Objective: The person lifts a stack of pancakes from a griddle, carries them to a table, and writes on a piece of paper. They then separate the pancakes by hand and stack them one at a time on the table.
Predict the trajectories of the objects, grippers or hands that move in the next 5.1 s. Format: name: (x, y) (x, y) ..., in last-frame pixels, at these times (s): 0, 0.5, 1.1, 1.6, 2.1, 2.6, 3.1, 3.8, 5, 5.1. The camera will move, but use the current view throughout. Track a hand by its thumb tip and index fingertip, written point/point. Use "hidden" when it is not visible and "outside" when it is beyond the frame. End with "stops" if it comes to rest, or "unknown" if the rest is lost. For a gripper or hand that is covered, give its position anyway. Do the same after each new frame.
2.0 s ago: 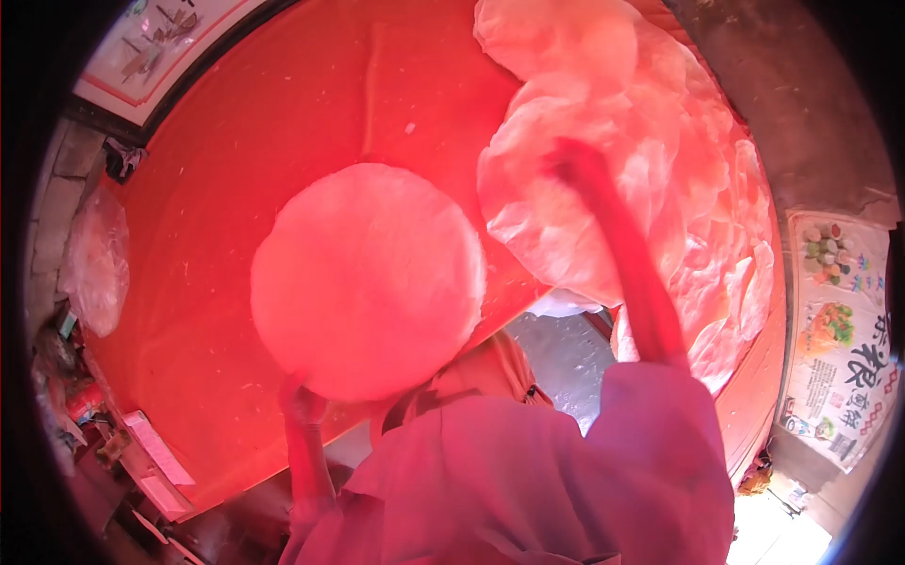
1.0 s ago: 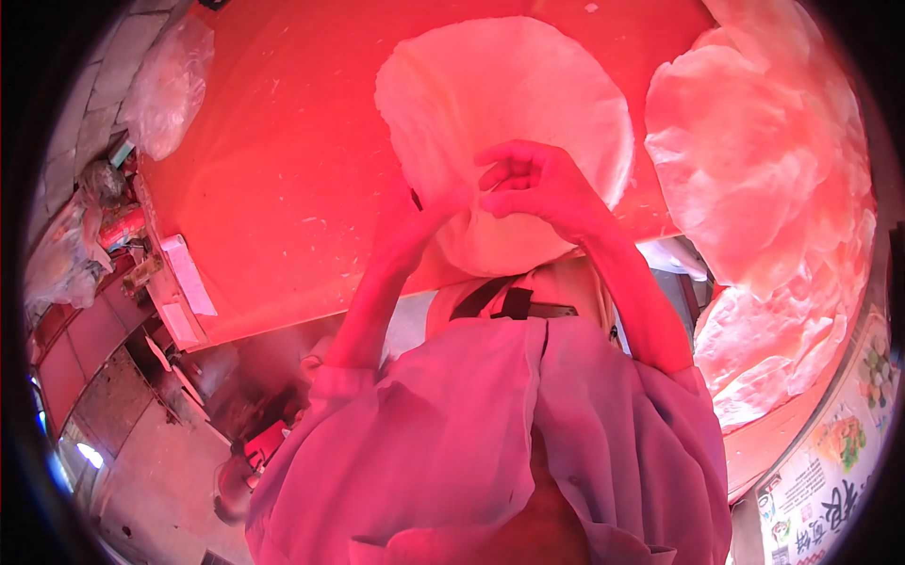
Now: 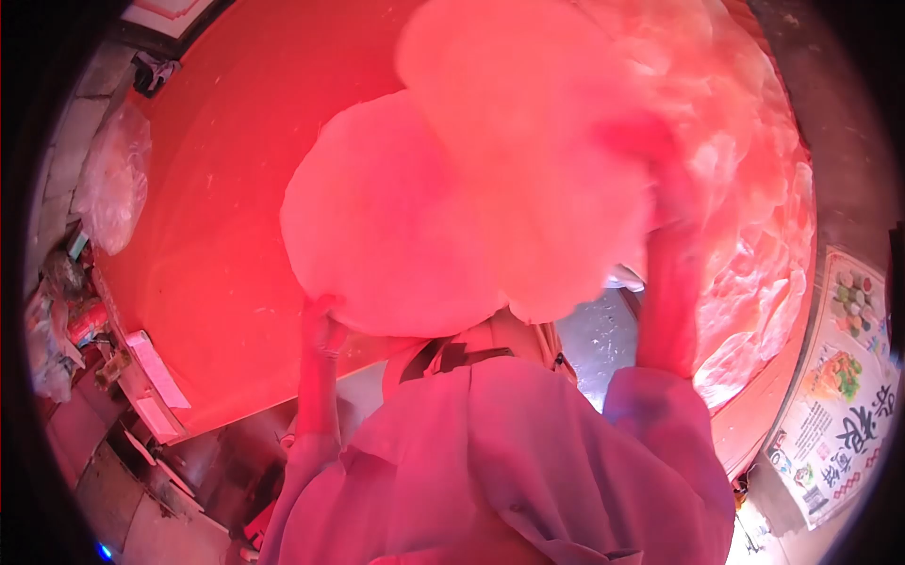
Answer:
stack of thin round pancakes: (396, 219) (412, 209) (415, 219) (413, 223) (416, 215) (416, 208) (411, 213) (409, 219) (393, 223) (406, 218)
thin round pancake: (530, 153) (667, 17) (603, 53) (603, 53) (603, 53) (603, 53) (603, 53) (603, 53) hidden hidden
thin round pancake: hidden hidden hidden (403, 216) (426, 210) (715, 66) outside hidden hidden hidden
thin round pancake: hidden hidden hidden hidden hidden hidden hidden hidden (542, 194) (582, 172)
left hand: (337, 296)/(334, 273) (332, 300)/(333, 277) (361, 274)/(360, 240) (369, 270)/(369, 238) (356, 291)/(344, 265) (339, 293)/(337, 272) (318, 299)/(330, 270) (374, 283)/(365, 249) (332, 295)/(329, 265) (333, 293)/(329, 266)
right hand: (597, 135)/(584, 121) (742, 43)/(729, 30) (410, 268)/(410, 216) (409, 269)/(411, 217) (443, 246)/(435, 218) (786, 57)/(764, 40) outside (411, 273)/(399, 233) (600, 136)/(582, 128) (659, 77)/(638, 69)

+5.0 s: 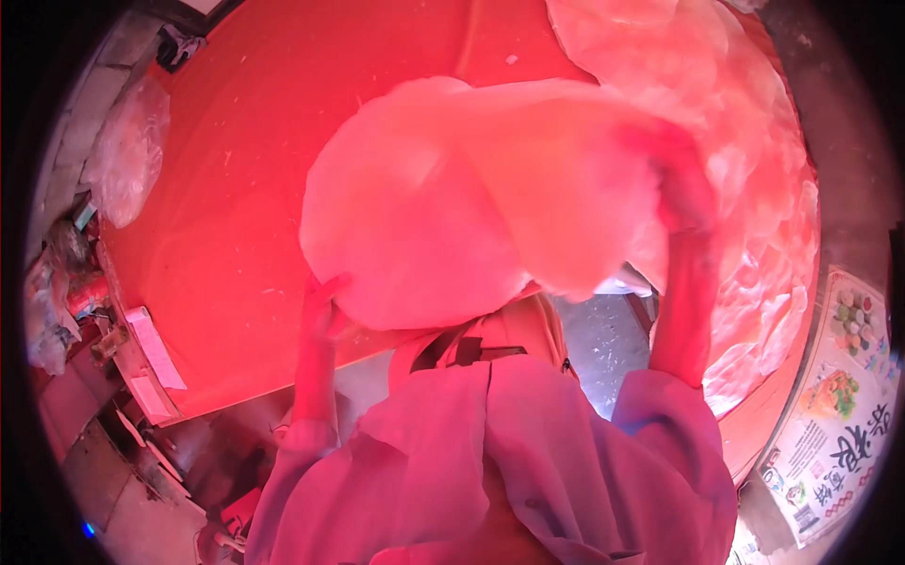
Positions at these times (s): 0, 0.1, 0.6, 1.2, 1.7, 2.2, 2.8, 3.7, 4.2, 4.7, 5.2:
stack of thin round pancakes: (414, 209) (427, 206) (431, 205) (437, 208) (431, 211) (409, 225) (402, 221) (510, 226) (770, 403) (746, 381) (752, 378)
thin round pancake: (573, 181) (610, 163) (618, 24) (569, 83) (569, 83) hidden hidden hidden hidden hidden hidden
thin round pancake: hidden hidden hidden hidden (446, 193) (518, 128) (592, 114) (592, 114) hidden hidden hidden
left hand: (349, 275)/(346, 246) (348, 275)/(345, 248) (340, 272)/(343, 252) (382, 256)/(380, 218) (381, 259)/(371, 234) (320, 276)/(318, 248) (322, 294)/(320, 263) (362, 255)/(382, 168) (773, 362)/(781, 337) (740, 375)/(742, 360) (748, 381)/(749, 370)
right hand: (626, 134)/(609, 126) (683, 82)/(664, 74) (743, 39)/(732, 27) (434, 250)/(431, 220) (429, 247)/(428, 226) (633, 79)/(607, 68) (617, 241)/(608, 232) (658, 315)/(626, 292) (776, 430)/(785, 418) (727, 401)/(740, 393) (733, 398)/(735, 385)

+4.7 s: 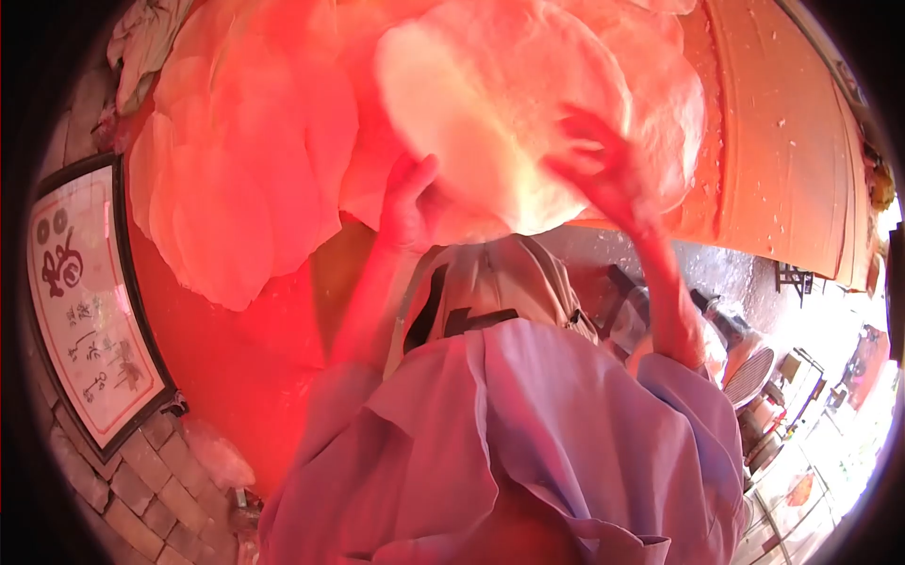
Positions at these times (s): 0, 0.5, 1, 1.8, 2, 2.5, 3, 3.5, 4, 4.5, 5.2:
stack of thin round pancakes: (505, 113) (493, 100) (514, 94) (492, 112) (499, 109) (522, 76) (499, 81) (495, 79) (499, 82) (499, 89) (487, 108)
thin round pancake: hidden hidden (520, 83) outside outside (650, 14) stops
thin round pancake: hidden hidden hidden hidden hidden hidden hidden hidden hidden (508, 64) (764, 8)
left hand: (431, 158)/(438, 127) (459, 135)/(460, 112) (466, 146)/(452, 121) (404, 178)/(397, 157) (396, 165)/(395, 140) (475, 112)/(467, 88) (454, 120)/(449, 97) (438, 112)/(428, 97) (444, 113)/(447, 97) (436, 131)/(436, 115) (398, 178)/(392, 151)
right hand: (552, 161)/(573, 110) (514, 164)/(510, 139) (513, 149)/(509, 145) unknown

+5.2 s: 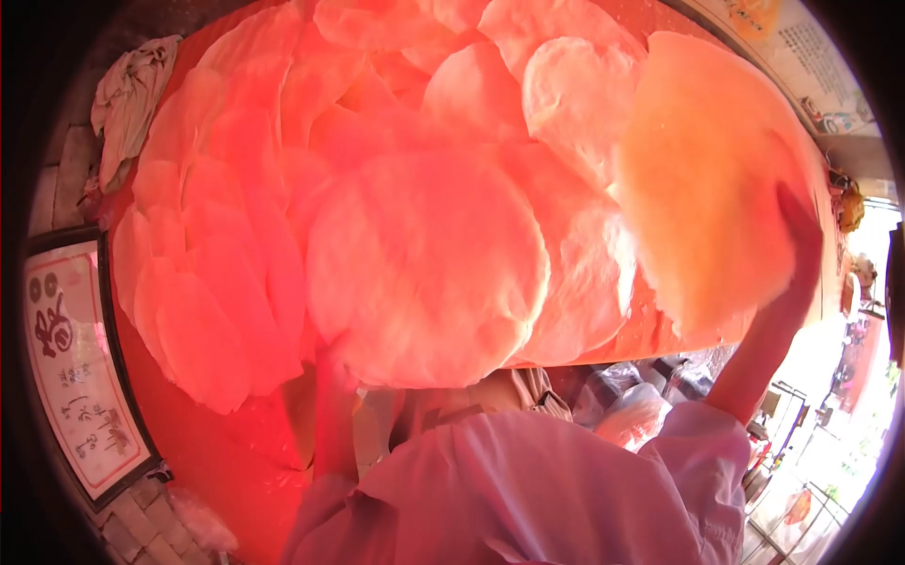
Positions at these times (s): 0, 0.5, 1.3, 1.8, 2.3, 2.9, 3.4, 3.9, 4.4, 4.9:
stack of thin round pancakes: (427, 268) (422, 264) (429, 274) (421, 272) (425, 280) (377, 319) (371, 336) (202, 445) (169, 439) (196, 448)
thin round pancake: (714, 184) outside (565, 23) hidden hidden hidden hidden hidden hidden hidden
thin round pancake: hidden hidden (437, 256) (628, 131) (610, 66) hidden hidden hidden hidden hidden
thin round pancake: hidden hidden hidden hidden hidden (418, 275) (544, 247) (582, 202) (486, 253) (216, 388)
left hand: (350, 343)/(344, 314) (327, 338)/(335, 304) (346, 327)/(340, 305) (318, 332)/(334, 321) (333, 339)/(345, 307) (324, 345)/(316, 326) (327, 348)/(326, 334) (182, 420)/(169, 399) (213, 442)/(206, 428) (234, 414)/(245, 386)
right hand: (755, 179)/(735, 151) outside (421, 334)/(417, 287) (742, 69)/(720, 43) (533, 219)/(524, 185) (464, 297)/(454, 284) (664, 239)/(661, 224) (685, 178)/(680, 170) (560, 152)/(563, 108) (283, 435)/(265, 419)

